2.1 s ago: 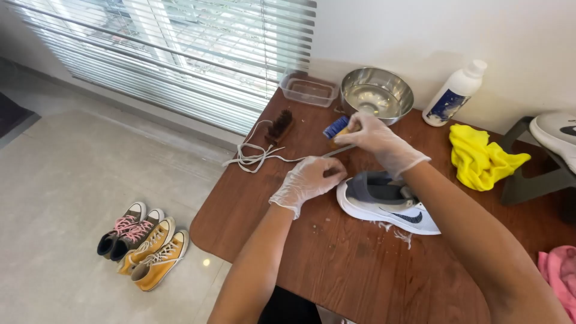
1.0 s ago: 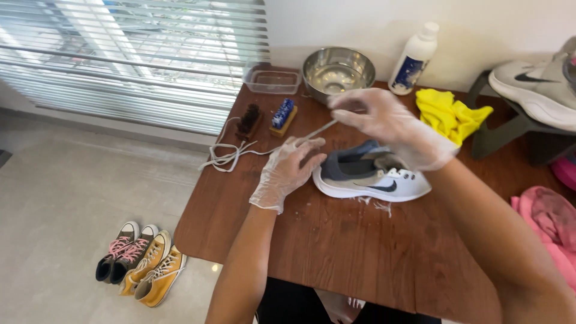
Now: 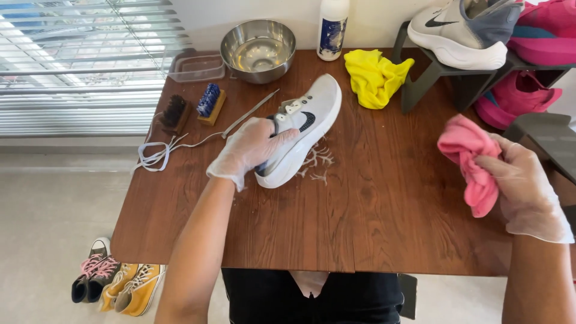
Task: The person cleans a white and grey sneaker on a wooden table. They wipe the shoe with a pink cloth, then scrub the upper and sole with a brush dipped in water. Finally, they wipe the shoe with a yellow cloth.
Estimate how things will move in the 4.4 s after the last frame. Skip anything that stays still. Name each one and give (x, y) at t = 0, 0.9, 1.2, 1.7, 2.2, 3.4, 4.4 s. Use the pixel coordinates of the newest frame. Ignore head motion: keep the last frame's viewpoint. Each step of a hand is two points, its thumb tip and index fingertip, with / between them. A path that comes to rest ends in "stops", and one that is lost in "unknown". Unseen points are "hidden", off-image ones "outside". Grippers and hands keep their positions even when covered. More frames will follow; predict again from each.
white and grey unlaced sneaker: (299, 129) (296, 146) (289, 147) (265, 111) (280, 119) (295, 164) (250, 116)
pink cloth: (471, 160) (317, 94) (306, 101) (274, 156) (299, 187) (331, 105) (300, 172)
left hand: (300, 132)/(273, 146) (294, 144)/(292, 158) (282, 133)/(286, 147) (261, 109)/(271, 133) (256, 121)/(279, 117) (251, 127)/(263, 134) (237, 124)/(241, 116)
right hand: (474, 156)/(469, 137) (335, 111)/(314, 62) (331, 117)/(307, 82) (292, 199)/(271, 176) (323, 204)/(293, 212) (346, 107)/(328, 81) (303, 161)/(294, 147)

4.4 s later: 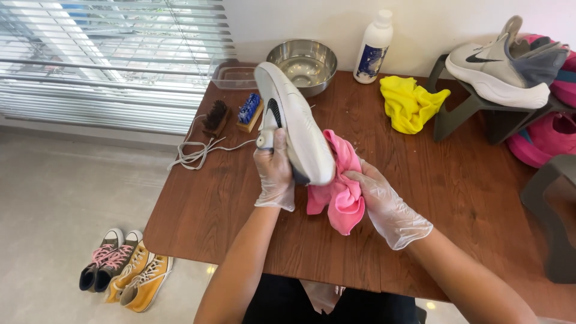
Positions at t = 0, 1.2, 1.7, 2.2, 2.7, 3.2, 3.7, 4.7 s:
white and grey unlaced sneaker: (293, 126) (299, 142) (279, 124) (304, 152) (304, 177) (305, 178) (304, 144) (269, 119)
pink cloth: (340, 184) (332, 140) (318, 249) (411, 139) (349, 146) (359, 146) (349, 158) (332, 214)
left hand: (281, 132)/(284, 125) (295, 116)/(295, 128) (253, 108)/(265, 113) (269, 129)/(295, 131) (295, 135)/(290, 143) (304, 136)/(298, 143) (289, 107)/(287, 117) (254, 123)/(266, 119)
right hand: (340, 174)/(331, 160) (323, 144)/(323, 112) (337, 231)/(298, 221) (420, 113)/(432, 107) (352, 153)/(337, 138) (360, 151)/(349, 128) (348, 148)/(345, 145) (338, 189)/(334, 183)

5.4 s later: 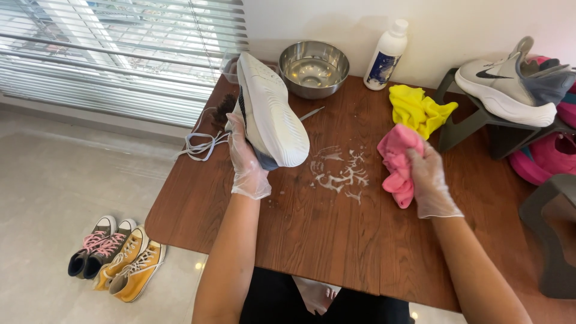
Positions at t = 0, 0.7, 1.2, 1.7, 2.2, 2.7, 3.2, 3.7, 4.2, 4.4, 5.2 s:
white and grey unlaced sneaker: (270, 112) (275, 112) (273, 111) (276, 113) (276, 115) (314, 142) (346, 179) (345, 181) (341, 182) stops
pink cloth: (400, 162) (301, 218) (392, 226) (424, 192) (426, 213) (490, 207) stops
left hand: (229, 105)/(258, 98) (237, 99)/(258, 92) (237, 106)/(258, 93) (234, 115)/(255, 96) (235, 115)/(259, 96) (311, 145)/(314, 133) (342, 204)/(331, 183) (367, 167)/(361, 156) (383, 155)/(373, 153) (365, 159)/(361, 159) (333, 160)/(340, 156)
right hand: (397, 151)/(405, 136) (305, 217)/(281, 206) (393, 233)/(361, 233) (421, 172)/(403, 160) (420, 202)/(391, 189) (496, 184)/(537, 166) (437, 183)/(458, 148) (402, 183)/(397, 159) (403, 177)/(395, 157) (411, 172)/(396, 157) (423, 171)/(403, 160)

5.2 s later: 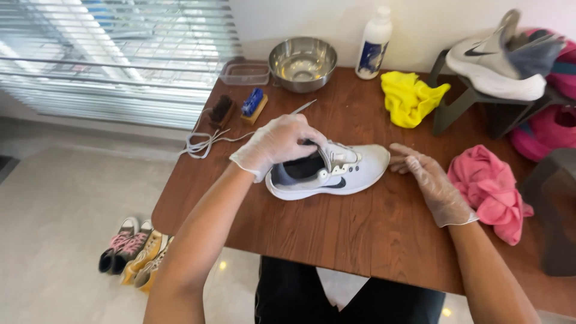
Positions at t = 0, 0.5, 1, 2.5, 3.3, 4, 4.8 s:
white and grey unlaced sneaker: (326, 171) (323, 170) (323, 170) (323, 170) (323, 170) (326, 168) (320, 147)
brown-bristled wooden brush: (221, 111) (221, 111) (213, 92) (245, 58) (241, 54) (341, 102) (327, 143)
left hand: (316, 150)/(323, 146) (224, 122)/(191, 97) (218, 107)/(187, 92) (277, 140)/(280, 132) (274, 134)/(277, 127) (315, 189)/(306, 178) (313, 136)/(313, 146)
right hand: (408, 156)/(391, 146) (398, 161)/(380, 154) (398, 160)/(405, 135) (253, 73)/(251, 54) (246, 63)/(248, 46) (341, 108)/(348, 88) (325, 164)/(313, 143)

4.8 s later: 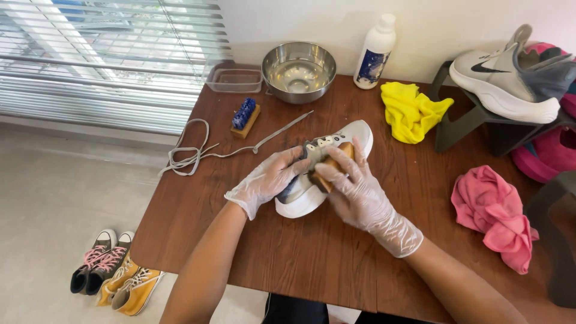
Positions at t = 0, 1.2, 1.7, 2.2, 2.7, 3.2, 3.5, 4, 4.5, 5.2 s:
brown-bristled wooden brush: (331, 167) (360, 147) (347, 156) (322, 185) (306, 204) (317, 190) (334, 176) (351, 164) (347, 177) (338, 176)
left hand: (316, 159)/(315, 168) (313, 165)/(311, 168) (307, 154)/(315, 164) (308, 153)/(318, 165) (315, 144)/(329, 153) (313, 144)/(330, 145) (318, 157)/(334, 149) (320, 177)/(320, 173) (323, 170)/(323, 180) (317, 170)/(315, 164)
right hand: (327, 187)/(316, 167) (355, 155)/(367, 133) (331, 176)/(344, 144) (312, 212)/(312, 182) (303, 236)/(296, 212) (310, 220)/(305, 200) (321, 206)/(324, 177) (335, 185)/(345, 158) (331, 200)/(335, 176) (328, 201)/(331, 177)

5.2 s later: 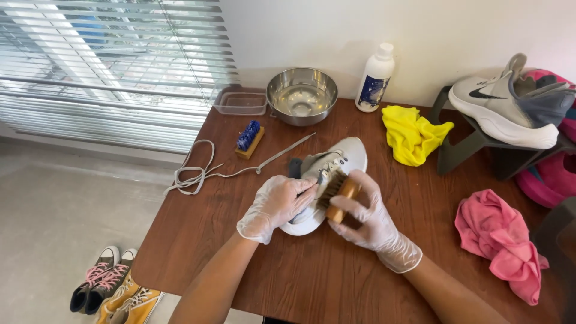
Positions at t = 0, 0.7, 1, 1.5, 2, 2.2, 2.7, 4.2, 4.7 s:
brown-bristled wooden brush: (339, 197) (343, 187) (325, 207) (318, 216) (304, 226) (335, 182) (345, 173) (340, 188) (308, 229)
left hand: (318, 191)/(317, 185) (314, 190)/(318, 180) (312, 184)/(316, 179) (313, 183)/(317, 178) (316, 185)/(320, 179) (314, 181)/(316, 177) (310, 180)/(312, 174) (308, 183)/(312, 178) (303, 174)/(309, 182)
right hand: (330, 222)/(332, 198) (331, 215)/(360, 171) (318, 241)/(336, 186) (315, 247)/(319, 200) (301, 257)/(305, 210) (324, 210)/(350, 162) (331, 197)/(361, 156) (330, 218)/(349, 171) (307, 258)/(310, 213)

